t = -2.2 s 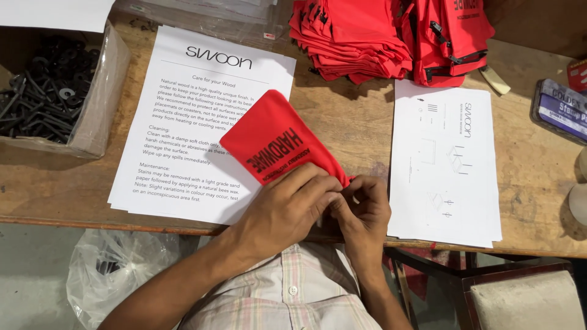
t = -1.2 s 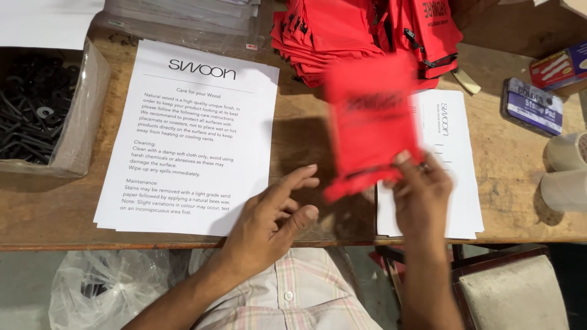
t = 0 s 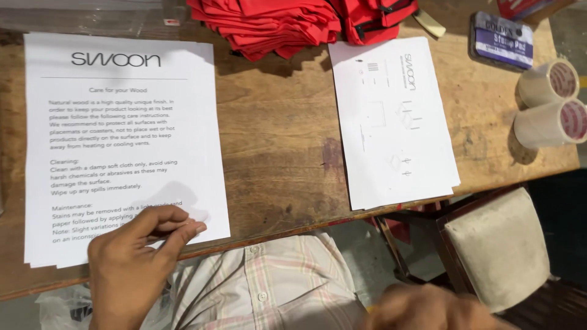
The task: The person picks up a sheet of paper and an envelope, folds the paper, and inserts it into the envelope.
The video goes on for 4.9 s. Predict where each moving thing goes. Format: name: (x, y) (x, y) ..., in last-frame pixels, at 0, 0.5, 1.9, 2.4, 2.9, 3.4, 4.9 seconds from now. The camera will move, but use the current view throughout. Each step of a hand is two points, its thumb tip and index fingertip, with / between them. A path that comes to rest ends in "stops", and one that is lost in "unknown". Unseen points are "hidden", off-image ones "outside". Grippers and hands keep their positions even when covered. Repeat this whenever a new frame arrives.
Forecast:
wood care text sheet: (124, 147) (124, 147) (124, 147) (121, 151) (203, 158) (225, 241) (274, 146)
assembly diagram sheet: (393, 121) (393, 121) (393, 121) (393, 106) (396, 104) (211, 162) (270, 151)
left hand: (195, 225)/(183, 216) (212, 244)/(200, 206) (160, 248)/(180, 202) (154, 247)/(161, 224) (177, 260)/(186, 271) (122, 262)/(149, 256) (107, 183)/outside
right hand: (396, 277)/(407, 229) (342, 166)/(368, 140) (355, 168)/(359, 163) (372, 167)/(377, 162) (362, 197)/(368, 206) (282, 237)/(267, 219) (340, 113)/(367, 80)

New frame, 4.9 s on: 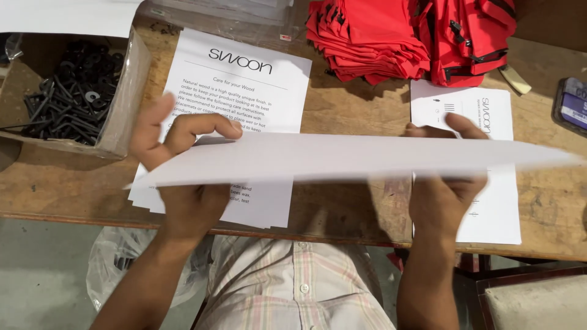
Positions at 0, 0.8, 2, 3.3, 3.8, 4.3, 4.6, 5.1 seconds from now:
wood care text sheet: (353, 160) (356, 128) hidden (308, 164) (307, 166) stops
assembly diagram sheet: (353, 163) (370, 127) (344, 163) hidden hidden hidden hidden hidden
left hand: (240, 152)/(169, 109) (253, 160)/(235, 146) (257, 121)/(258, 106) (259, 121)/(262, 111) (259, 122)/(263, 113) (261, 118)/(264, 108) (264, 128)/(273, 114) (262, 128)/(270, 115)
right hand: (424, 145)/(456, 123) (399, 156)/(411, 132) (430, 178)/(442, 161) (303, 233)/(289, 200) (296, 263)/(293, 203) (299, 157)/(311, 109) (298, 147)/(317, 109) (348, 227)/(344, 208)

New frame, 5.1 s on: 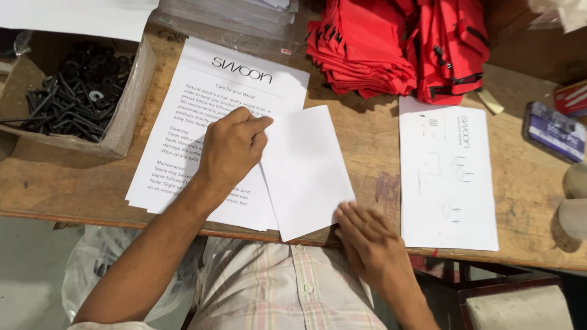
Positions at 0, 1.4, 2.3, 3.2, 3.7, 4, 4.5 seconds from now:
wood care text sheet: (305, 172) (291, 149) (292, 149) (297, 150) (294, 151) (293, 150) (288, 144)
left hand: (261, 132)/(269, 119) (296, 232)/(286, 200) (301, 224)/(296, 196) (302, 220)/(296, 197) stops
right hand: (342, 228)/(338, 209) (325, 183)/(302, 162) (316, 189)/(301, 164) (351, 211)/(337, 176) (346, 203)/(332, 172) (346, 197)/(336, 158) (315, 124)/(303, 89)

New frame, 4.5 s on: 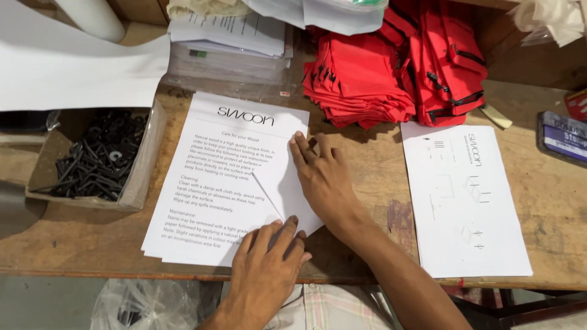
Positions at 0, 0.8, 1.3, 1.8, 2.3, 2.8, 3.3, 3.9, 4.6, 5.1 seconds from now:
red hardware pouch: hidden hidden hidden hidden (343, 73) (343, 63) (355, 145) (254, 168) (274, 176) (271, 177)
wood care text sheet: (289, 188) (304, 190) (306, 188) (331, 230) (302, 206) (301, 205) (220, 183) (299, 164) (360, 190) (353, 187)
left hand: (307, 258)/(298, 237) (306, 255)/(301, 234) (306, 254)/(302, 231) (297, 219)/(310, 199) (274, 187)/(273, 188) (277, 189)/(274, 190) (202, 193)/(214, 190) (275, 194)/(255, 168) (328, 201)/(324, 187) (325, 201)/(320, 190)
right hand: (313, 166)/(298, 137) (358, 245)/(345, 207) (328, 217)/(351, 201) (362, 211)/(364, 211) (397, 119)/(397, 114) (339, 86)/(337, 82) (416, 151)/(413, 143) (350, 210)/(350, 189) (368, 207)/(376, 177) (360, 208)/(351, 200)

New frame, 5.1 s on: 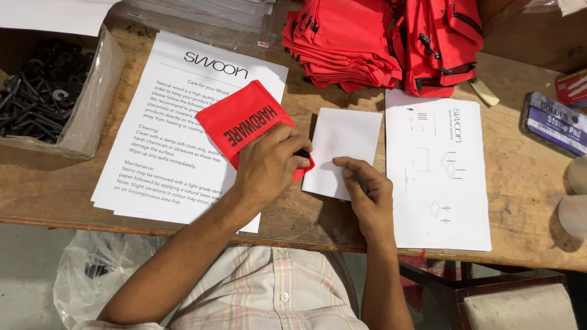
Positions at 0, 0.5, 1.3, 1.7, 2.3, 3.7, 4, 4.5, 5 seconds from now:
red hardware pouch: (252, 128) (283, 129) (276, 138) (273, 136) (257, 134) (282, 137) (290, 145) (291, 145) (299, 166)
wood care text sheet: (342, 151) (342, 151) (399, 153) (327, 216) (308, 214) (315, 201) (328, 210) (340, 203) hidden
left hand: (309, 162)/(306, 149) (320, 173)/(331, 158) (295, 174)/(290, 169) (297, 175)/(291, 173) (307, 163)/(299, 166) (309, 180)/(321, 162) (318, 206)/(331, 179) (325, 192)/(335, 171) (348, 229)/(359, 206)
right hand: (345, 174)/(337, 164) (329, 177)/(325, 173) (375, 172)/(407, 151) (338, 232)/(372, 189) (322, 223)/(339, 184) (330, 214)/(353, 184) (332, 223)/(333, 217) (334, 232)/(332, 224) (341, 220)/(344, 217)

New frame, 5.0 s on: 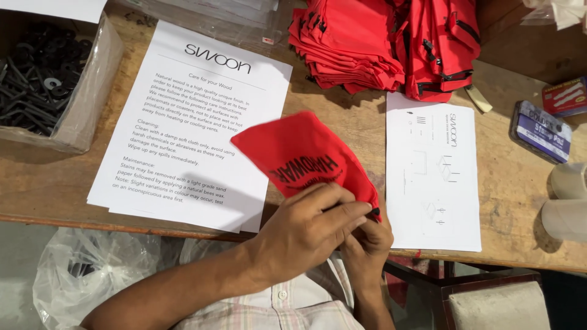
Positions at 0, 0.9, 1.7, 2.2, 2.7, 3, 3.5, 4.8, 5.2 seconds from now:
red hardware pouch: (307, 163) (487, 34) (441, 54) (441, 54) hidden hidden hidden hidden hidden
wood care text sheet: (191, 126) (191, 126) (206, 125) (207, 124) (227, 123) (228, 124) (232, 127) (233, 182) (312, 124)
assembly diagram sheet: (433, 174) (433, 174) (433, 174) (433, 174) (433, 174) (433, 174) (433, 172) (316, 186) (304, 186)
left hand: (355, 228)/(367, 205) (255, 244)/(267, 213) (243, 199)/(238, 184) (259, 214)/(250, 192) (254, 211)/(240, 204) (250, 210)/(235, 207) (250, 214)/(237, 208) (210, 216)/(242, 192) (214, 207)/(233, 206)
right hand: (342, 217)/(345, 214) (460, 62)/(519, 44) (439, 140)/(443, 123) unknown

